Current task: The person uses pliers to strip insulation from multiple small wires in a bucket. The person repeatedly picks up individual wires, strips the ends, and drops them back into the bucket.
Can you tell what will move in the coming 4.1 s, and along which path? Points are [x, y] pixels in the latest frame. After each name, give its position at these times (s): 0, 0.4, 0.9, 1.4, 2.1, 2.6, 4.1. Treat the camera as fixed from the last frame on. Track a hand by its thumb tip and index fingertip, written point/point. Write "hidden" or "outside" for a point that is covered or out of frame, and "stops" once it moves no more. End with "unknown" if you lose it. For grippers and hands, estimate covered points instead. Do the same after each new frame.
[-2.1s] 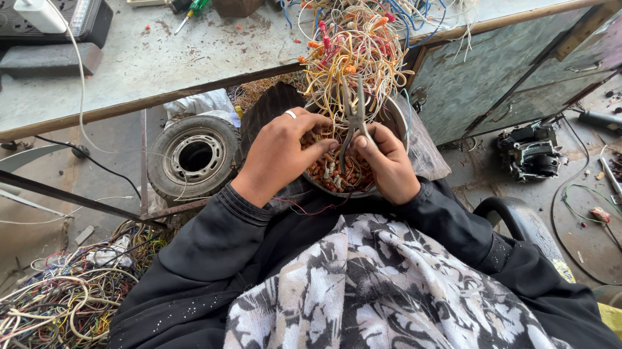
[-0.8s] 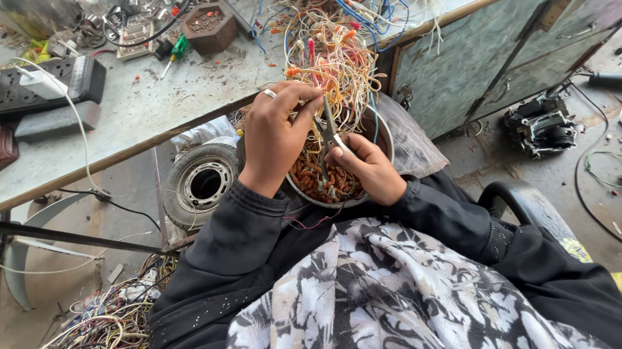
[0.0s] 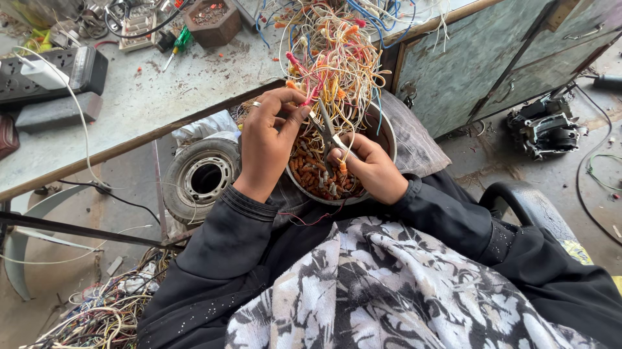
metal needle-nose pliers: [328, 138] [325, 137] [320, 129] [315, 129] [320, 130] [321, 132] [335, 128]
tangled bundle of thin multicolored wires: [334, 60] [331, 63] [327, 71] [323, 71] [328, 70] [326, 72] [319, 73]
left hand: [308, 108]/[302, 99] [307, 122]/[303, 113] [306, 127]/[303, 118] [303, 128]/[303, 119] [307, 129]/[304, 123] [308, 132]/[304, 125] [309, 151]/[306, 143]
right hand: [338, 152]/[331, 151] [333, 153]/[328, 151] [331, 144]/[323, 138] [328, 136]/[309, 128] [332, 137]/[316, 136] [330, 143]/[318, 135] [330, 148]/[328, 146]

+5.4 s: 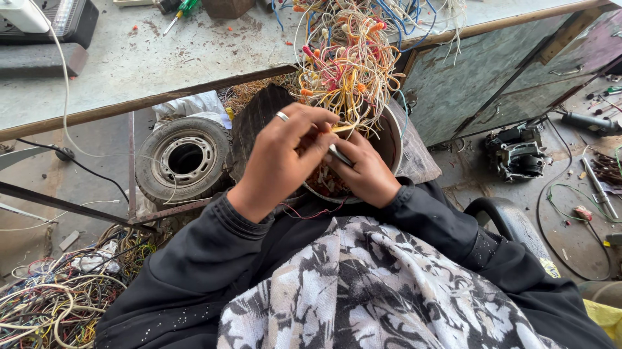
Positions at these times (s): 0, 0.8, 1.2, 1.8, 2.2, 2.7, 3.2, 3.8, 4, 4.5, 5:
metal needle-nose pliers: [335, 150] [326, 146] [337, 140] [336, 137] [337, 138] [335, 138] [338, 139] [341, 138] [355, 120] [341, 128] [333, 139]
left hand: [330, 135]/[332, 121] [304, 110]/[301, 99] [302, 111]/[296, 95] [318, 125]/[319, 119] [326, 135]/[325, 129] [326, 136]/[321, 128] [326, 140]/[325, 131] [325, 138]/[324, 131] [315, 128]/[316, 123] [298, 93]/[302, 83] [305, 91]/[302, 87]
right hand: [327, 159]/[323, 138] [328, 160]/[327, 148] [339, 152]/[324, 141] [335, 150]/[329, 138] [334, 153]/[329, 136] [333, 155]/[323, 148] [328, 168]/[325, 158] [328, 161]/[329, 161] [344, 136]/[342, 144] [344, 144]/[347, 143] [336, 154]/[337, 148]

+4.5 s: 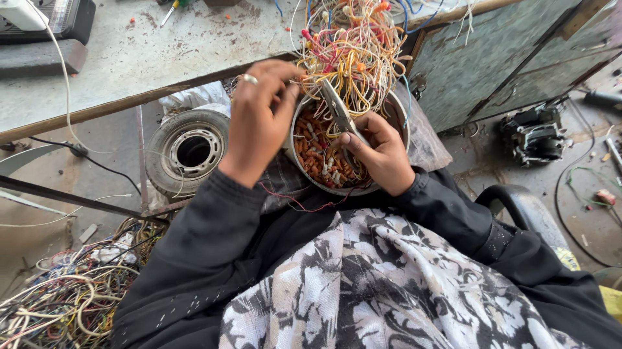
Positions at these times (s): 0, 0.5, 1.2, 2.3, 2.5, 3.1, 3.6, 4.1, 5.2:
metal needle-nose pliers: [343, 119] [335, 131] [338, 128] [340, 129] [343, 122] [338, 124] [333, 144] [341, 130] [339, 123]
left hand: [295, 86]/[299, 75] [302, 83]/[299, 79] [328, 128]/[323, 121] [328, 132]/[324, 123] [321, 128]/[320, 123] [312, 126]/[317, 120] [320, 66]/[318, 58] [331, 69]/[324, 67] [331, 124]/[329, 116]
right hand: [347, 136]/[350, 135] [338, 147]/[340, 140] [338, 146]/[335, 135] [329, 157]/[332, 148] [333, 147]/[339, 147] [339, 144]/[343, 138] [340, 161]/[340, 155] [349, 147]/[344, 143] [345, 139]/[342, 134]

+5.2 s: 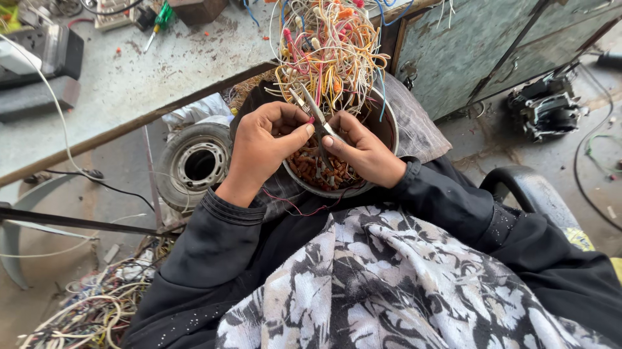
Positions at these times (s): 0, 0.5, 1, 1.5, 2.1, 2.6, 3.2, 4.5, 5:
metal needle-nose pliers: [321, 124] [319, 121] [327, 122] [327, 124] [328, 120] [329, 112] [321, 132] [311, 129] [312, 129]
tangled bundle of thin multicolored wires: [328, 53] [320, 54] [317, 51] [318, 54] [324, 51] [324, 51] [324, 51] [322, 62] [317, 62]
left hand: [309, 127]/[307, 120] [305, 128]/[304, 122] [308, 131]/[307, 125] [309, 135]/[302, 130] [289, 118]/[296, 115] [304, 123]/[303, 114] [283, 28]/outside [294, 130]/[293, 122] [296, 137]/[295, 123]
right hand: [328, 139]/[325, 135] [324, 137]/[320, 133] [317, 146]/[320, 144] [321, 145]/[324, 149] [320, 144]/[332, 130] [332, 134]/[330, 123] [326, 149]/[317, 134] [314, 146]/[310, 124] [316, 148]/[307, 117]

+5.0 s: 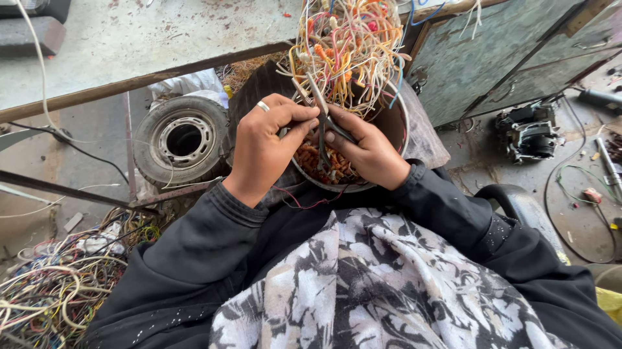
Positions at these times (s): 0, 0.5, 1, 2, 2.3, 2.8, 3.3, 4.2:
metal needle-nose pliers: [325, 118] [324, 119] [330, 119] [331, 117] [356, 111] [352, 145] [348, 144] [350, 131]
tangled bundle of thin multicolored wires: [347, 48] [347, 43] [349, 41] [349, 42] [349, 42] [349, 42] [349, 42] [354, 37]
left hand: [312, 124]/[314, 109] [307, 124]/[316, 113] [322, 130]/[322, 116] [303, 111]/[301, 105] [295, 102]/[298, 96] [306, 112]/[313, 106] [309, 114]/[315, 105] [316, 44]/[323, 27]
right hand: [327, 138]/[321, 106] [330, 141]/[319, 115] [321, 146]/[320, 134] [328, 138]/[318, 124] [347, 129]/[334, 113] [342, 154]/[329, 135] [338, 155]/[327, 135] [341, 149]/[332, 128]

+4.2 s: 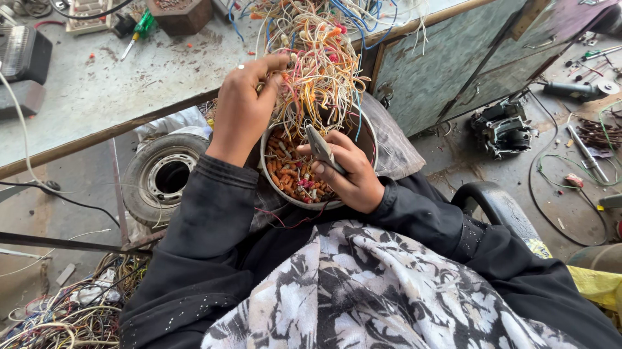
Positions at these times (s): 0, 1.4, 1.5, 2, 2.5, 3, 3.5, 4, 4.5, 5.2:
metal needle-nose pliers: [321, 150] [321, 130] [321, 132] [307, 147] stops
left hand: [280, 76]/[285, 60] [298, 99]/[296, 87] [297, 102]/[293, 88] [283, 126]/[279, 119] [298, 138]/[289, 128] [298, 141]/[295, 136] [297, 139]/[290, 131] [297, 140]/[293, 131] stops
right hand: [315, 168]/[304, 149] [316, 149]/[303, 130] [315, 150]/[302, 131] [305, 164]/[301, 146] stops

